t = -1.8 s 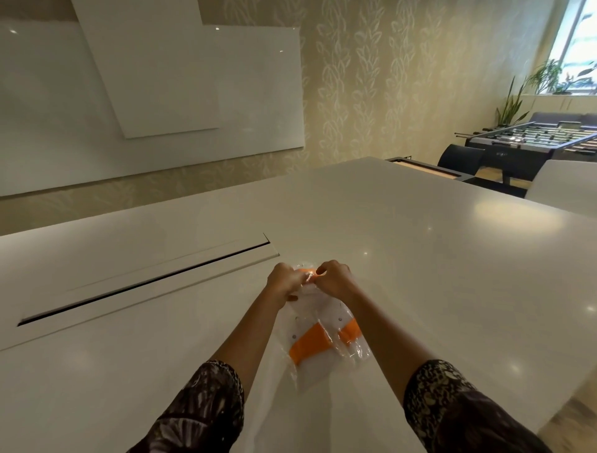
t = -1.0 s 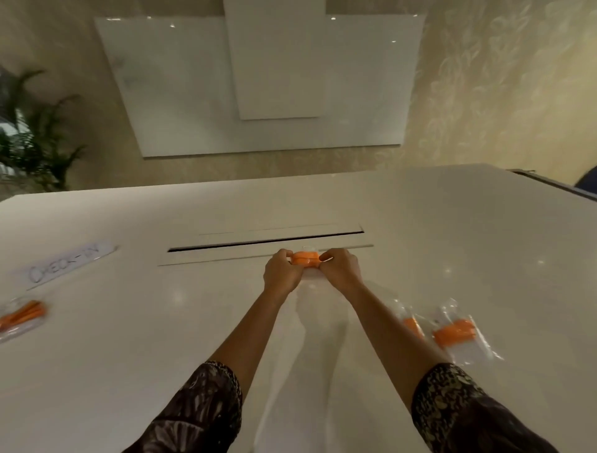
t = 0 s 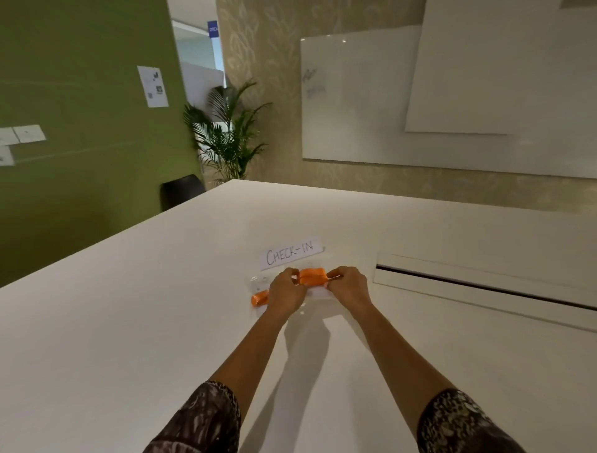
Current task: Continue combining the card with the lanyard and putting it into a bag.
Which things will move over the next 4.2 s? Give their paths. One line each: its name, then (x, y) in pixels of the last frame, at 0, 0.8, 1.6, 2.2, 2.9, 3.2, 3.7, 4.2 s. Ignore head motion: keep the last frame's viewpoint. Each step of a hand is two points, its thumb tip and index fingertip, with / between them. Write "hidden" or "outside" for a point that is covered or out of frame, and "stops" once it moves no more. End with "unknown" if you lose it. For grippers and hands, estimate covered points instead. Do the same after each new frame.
clear bag with card and orange lanyard: (313, 277) (308, 278) (304, 278) stops
left hand: (303, 285)/(298, 271) (294, 281)/(292, 281) (310, 277)/(305, 268) (424, 305)/(404, 279) outside outside outside outside
right hand: (331, 285)/(329, 276) (323, 279)/(320, 272) (331, 275)/(331, 266) (438, 300)/(434, 289) outside outside outside outside

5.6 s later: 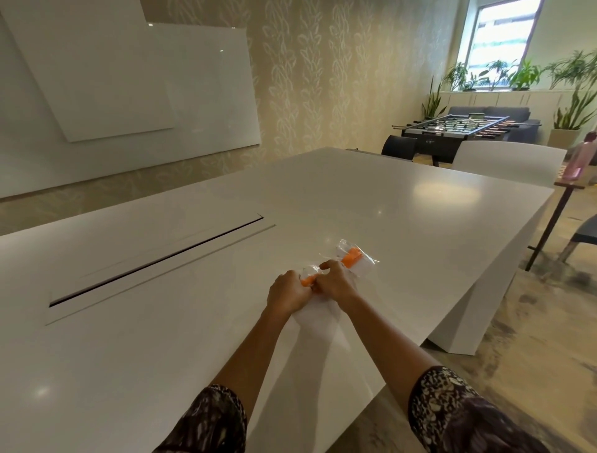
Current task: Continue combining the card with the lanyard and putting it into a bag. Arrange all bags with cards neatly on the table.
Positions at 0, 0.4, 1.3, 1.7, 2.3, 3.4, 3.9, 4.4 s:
clear bag with card and orange lanyard: (312, 282) (275, 276) (55, 350) outside outside outside stops
left hand: (313, 280)/(301, 290) (261, 278)/(263, 285) outside/(10, 372) outside outside outside (8, 396)/outside (127, 350)/(96, 332)
right hand: (311, 277)/(322, 266) (282, 267)/(279, 256) (53, 334)/(41, 325) outside outside outside (24, 380)/(36, 360) (134, 338)/(142, 318)

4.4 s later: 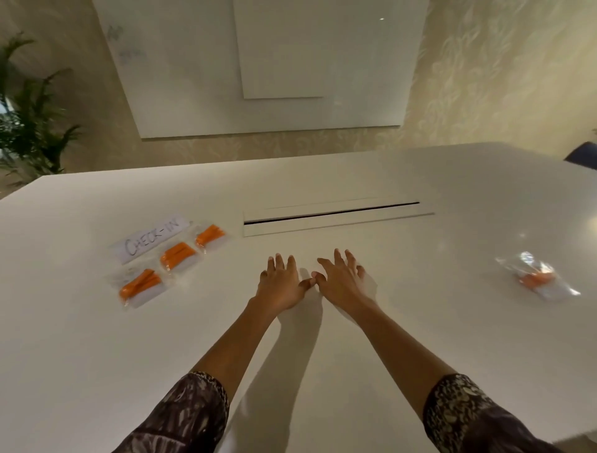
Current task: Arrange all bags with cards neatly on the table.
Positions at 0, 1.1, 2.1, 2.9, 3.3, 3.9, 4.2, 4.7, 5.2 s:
clear bag with card and orange lanyard: (537, 278) (537, 278) (533, 279) (482, 255) (403, 249) (259, 263) (215, 280) (191, 292) (191, 292)
left hand: (313, 277)/(289, 255) (471, 269)/(452, 243) (536, 264)/(509, 262) (476, 244)/(458, 231) (386, 239)/(375, 227) (239, 253)/(229, 238) (189, 275)/(184, 262) (167, 289)/(167, 284) (169, 293)/(169, 289)
right hand: (317, 271)/(321, 257) (471, 258)/(476, 244) (544, 260)/(547, 252) (492, 243)/(484, 238) (410, 235)/(402, 231) (264, 248)/(261, 244) (220, 262)/(216, 259) (200, 273)/(194, 271) (199, 272)/(191, 269)

